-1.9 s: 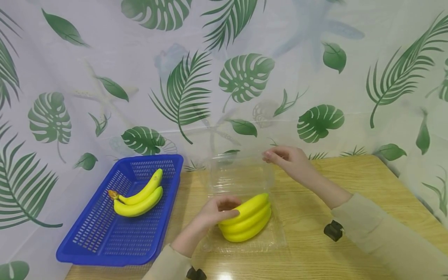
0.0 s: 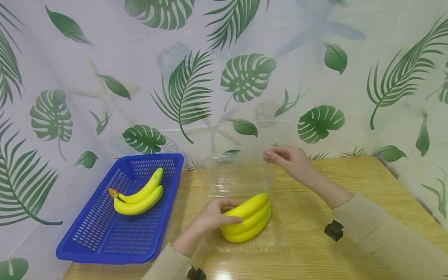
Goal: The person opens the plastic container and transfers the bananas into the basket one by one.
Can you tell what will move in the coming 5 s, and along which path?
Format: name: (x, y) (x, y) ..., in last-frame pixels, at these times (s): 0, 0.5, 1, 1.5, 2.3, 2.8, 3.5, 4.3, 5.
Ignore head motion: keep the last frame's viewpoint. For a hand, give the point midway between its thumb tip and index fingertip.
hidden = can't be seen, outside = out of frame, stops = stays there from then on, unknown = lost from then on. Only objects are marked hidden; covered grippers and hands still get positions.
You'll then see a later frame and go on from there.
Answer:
bunch of three yellow bananas: (248, 219) (248, 217) (248, 215) (249, 213) (241, 208) (234, 203) (217, 197) (200, 195) (176, 191)
left hand: (247, 206) (247, 205) (246, 202) (247, 201) (238, 197) (231, 194) (215, 188) (201, 186) (177, 183)

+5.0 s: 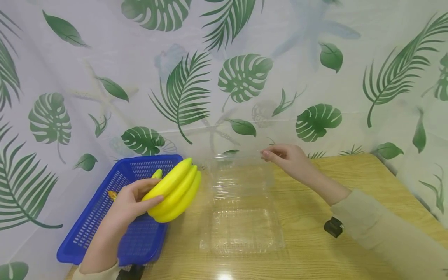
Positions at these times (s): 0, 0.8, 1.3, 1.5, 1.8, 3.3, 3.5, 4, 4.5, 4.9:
bunch of three yellow bananas: (175, 191) (151, 190) (141, 196) (140, 198) (139, 206) (145, 218) stops
left hand: (176, 184) (155, 183) (146, 187) (145, 189) (146, 195) (153, 208) (153, 208) (153, 207) (152, 204) (150, 200)

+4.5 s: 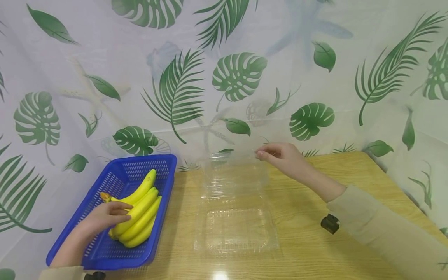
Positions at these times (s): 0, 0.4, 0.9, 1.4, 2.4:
left hand: (146, 205) (144, 201) (145, 198) (148, 196) (167, 191)
right hand: (261, 153) (261, 154) (262, 159) (263, 167) (263, 187)

